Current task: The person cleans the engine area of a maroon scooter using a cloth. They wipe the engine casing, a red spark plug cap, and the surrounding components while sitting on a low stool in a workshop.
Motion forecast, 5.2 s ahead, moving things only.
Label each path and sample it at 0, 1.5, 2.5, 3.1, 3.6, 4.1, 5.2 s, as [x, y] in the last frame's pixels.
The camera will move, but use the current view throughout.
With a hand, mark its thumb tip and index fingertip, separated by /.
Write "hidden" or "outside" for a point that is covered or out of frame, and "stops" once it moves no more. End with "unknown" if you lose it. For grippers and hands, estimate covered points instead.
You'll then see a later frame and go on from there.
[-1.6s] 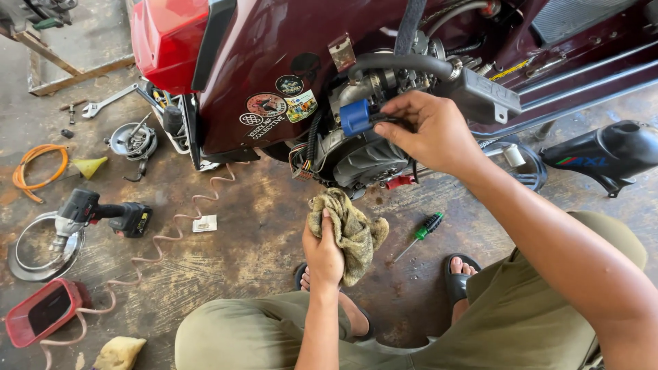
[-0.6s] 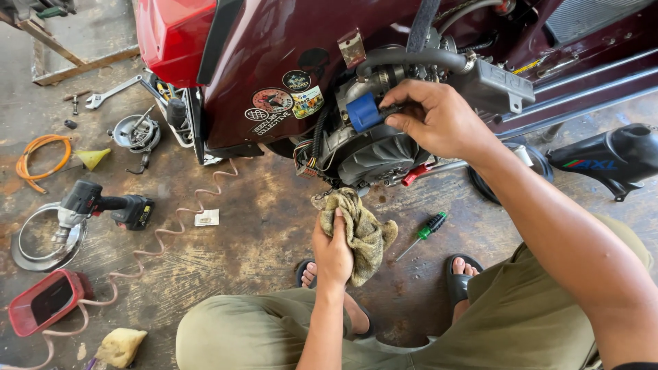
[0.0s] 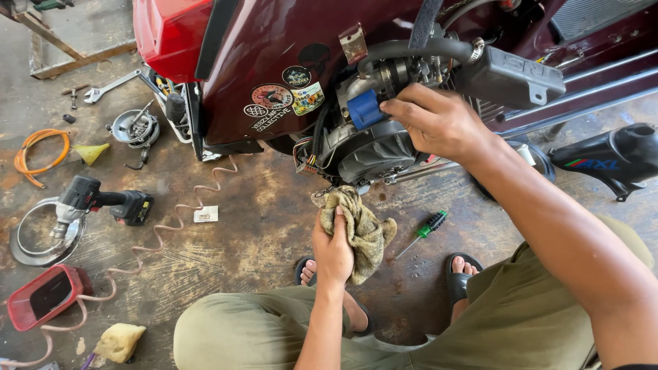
dirty olive cloth: [359, 230] [361, 231] [361, 229] [381, 219] [394, 216] [383, 225] [317, 238]
black spark plug cable with red cap: [429, 156] [432, 152] [428, 121] stops
wiring harness with connector: [306, 163] [306, 163] [306, 163] [306, 163] [306, 163] [306, 163] [289, 151]
left hand: [340, 208]/[344, 201] [348, 203]/[339, 203] [327, 208]/[360, 191] [355, 232]/[395, 203] [376, 241]/[391, 258] [330, 198]/[334, 208] [297, 166]/[286, 149]
right hand: [394, 109]/[383, 108] [400, 105]/[395, 101] [362, 264]/[350, 211] [377, 216]/[377, 219] [389, 182]/[390, 205] [368, 212]/[377, 196] [316, 152]/[306, 149]

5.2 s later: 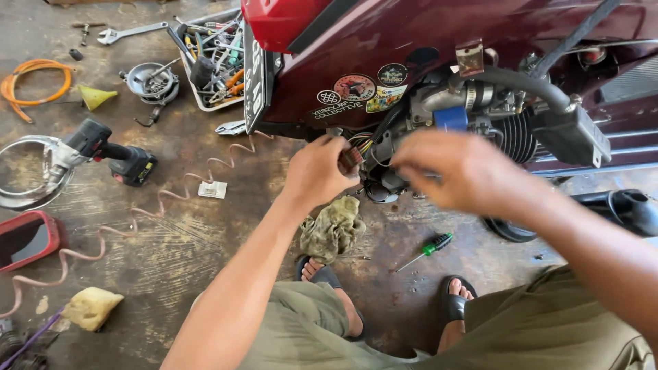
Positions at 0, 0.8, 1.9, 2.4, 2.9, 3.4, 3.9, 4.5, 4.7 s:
wiring harness with connector: [352, 158] [356, 162] [316, 192] [342, 155] [393, 165] stops
left hand: [356, 174]/[346, 155] [359, 178]/[356, 150] [318, 206]/[322, 168] [345, 156]/[337, 143] [582, 107]/[596, 99] [620, 78]/[638, 71] [567, 122]/[586, 105] [602, 122]/[620, 103] [594, 124]/[614, 103]
right hand: [407, 170]/[397, 165] [439, 189]/[431, 179] [520, 214]/[502, 212] [513, 99]/[506, 90] [496, 98]/[499, 99] [517, 102]/[507, 96] [562, 105]/[546, 97] [536, 96]/[539, 91] [537, 99]/[537, 92]

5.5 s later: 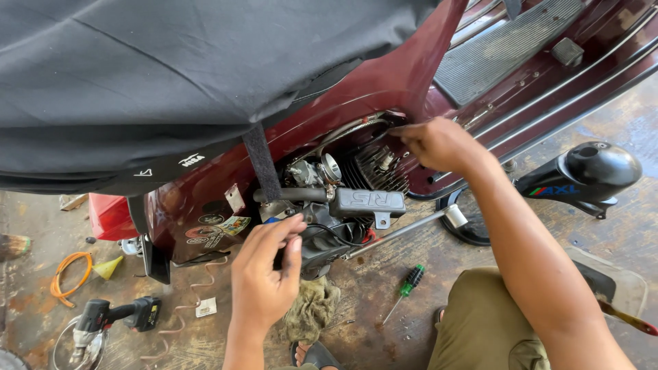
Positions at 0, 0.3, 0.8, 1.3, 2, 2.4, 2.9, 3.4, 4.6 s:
dirty olive cloth: [313, 306] [313, 306] [313, 306] [313, 306] [313, 306] [311, 299] [328, 298] [415, 250] [413, 143]
left hand: [299, 241]/[300, 216] [263, 253]/[261, 234] [250, 271]/[249, 257] [253, 268]/[251, 257] [231, 315]/[235, 307] [319, 306]/[294, 298] [309, 282]/[301, 286] [400, 272]/[408, 266] [362, 166]/[363, 149]
right hand: [420, 143]/[399, 140] [432, 123]/[437, 127] [422, 142]/[425, 136] [401, 150]/[386, 129] [401, 145]/[395, 135] [422, 165]/[417, 166] [414, 249]/[407, 241] [432, 259]/[420, 224] [423, 142]/[413, 149]

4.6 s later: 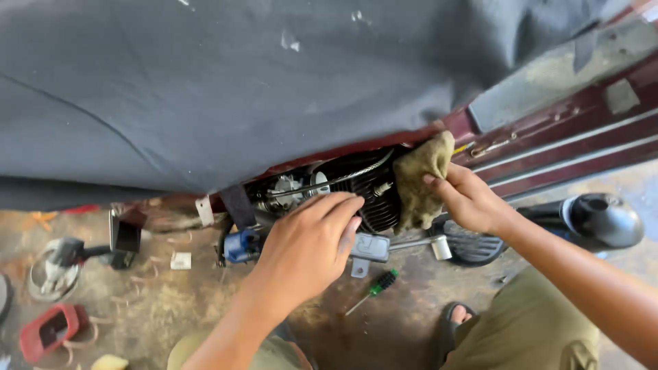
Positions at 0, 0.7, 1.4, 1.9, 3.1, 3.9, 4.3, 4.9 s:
dirty olive cloth: [422, 180] [409, 173] [416, 206] [430, 197] [447, 219] [442, 208] stops
left hand: [353, 221]/[358, 199] [335, 185]/[338, 157] [335, 189]/[342, 180] [349, 180]/[348, 169] [372, 165]/[366, 165] [373, 154]/[365, 156] [385, 161]/[378, 164] [389, 158]/[381, 161]
right hand: [433, 181]/[420, 182] [418, 188]/[416, 193] [366, 173]/[375, 165] [367, 165]/[364, 155] [452, 189]/[450, 186] [440, 187]/[436, 178] [434, 187]/[431, 182] [432, 188]/[429, 184]

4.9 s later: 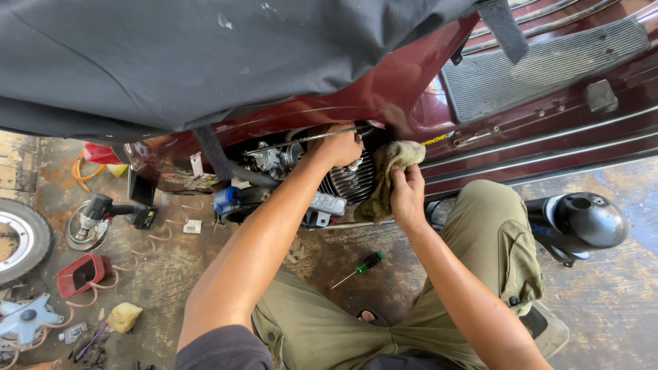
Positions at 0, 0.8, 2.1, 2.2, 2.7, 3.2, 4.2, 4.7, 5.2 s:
dirty olive cloth: [388, 177] [389, 177] [379, 160] [386, 167] [396, 227] [365, 244] [380, 239] [370, 261] [382, 245]
left hand: [360, 138]/[356, 141] [358, 133]/[352, 137] [351, 131]/[349, 138] [346, 134]/[342, 139] [371, 258]/[367, 256] [336, 239]/[358, 224] [356, 257]/[366, 281] [340, 248]/[365, 241] [364, 230]/[375, 224]
right hand: [395, 166]/[394, 163] [394, 166]/[392, 165] [375, 161]/[378, 158] [391, 163]/[390, 163] [420, 213]/[408, 210] [387, 233]/[377, 226] [376, 243]/[368, 229] [368, 289]/[368, 247] [383, 263]/[381, 212]

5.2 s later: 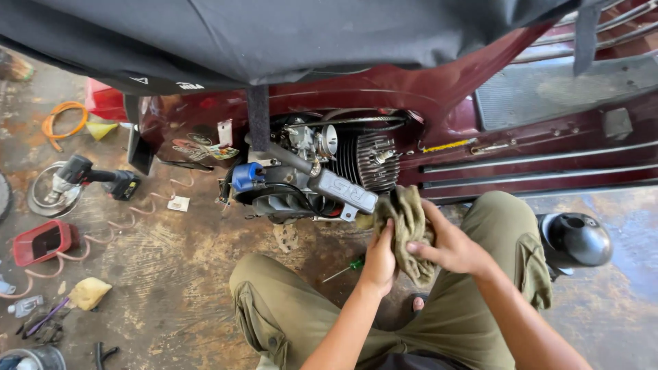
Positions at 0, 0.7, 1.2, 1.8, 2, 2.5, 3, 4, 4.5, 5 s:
dirty olive cloth: [407, 232] [433, 130] [424, 133] [423, 131] [438, 116] [414, 223] [428, 190] [447, 205] [421, 162] [439, 191]
left hand: [395, 215]/[400, 212] [405, 216]/[416, 219] [407, 219]/[418, 222] [414, 222]/[424, 222] [423, 225]/[431, 222] [418, 215]/[408, 202] [411, 186]/[414, 192] [440, 198]/[438, 207] [408, 174]/[417, 185] [436, 199]/[425, 210]
right hand: [407, 251]/[409, 200] [427, 127]/[450, 132] [420, 133]/[439, 133] [424, 126]/[431, 112] [422, 123]/[422, 114] [424, 227]/[422, 199] [451, 157]/[464, 164] [488, 167]/[478, 171] [411, 122]/[410, 123] [453, 153]/[454, 148]

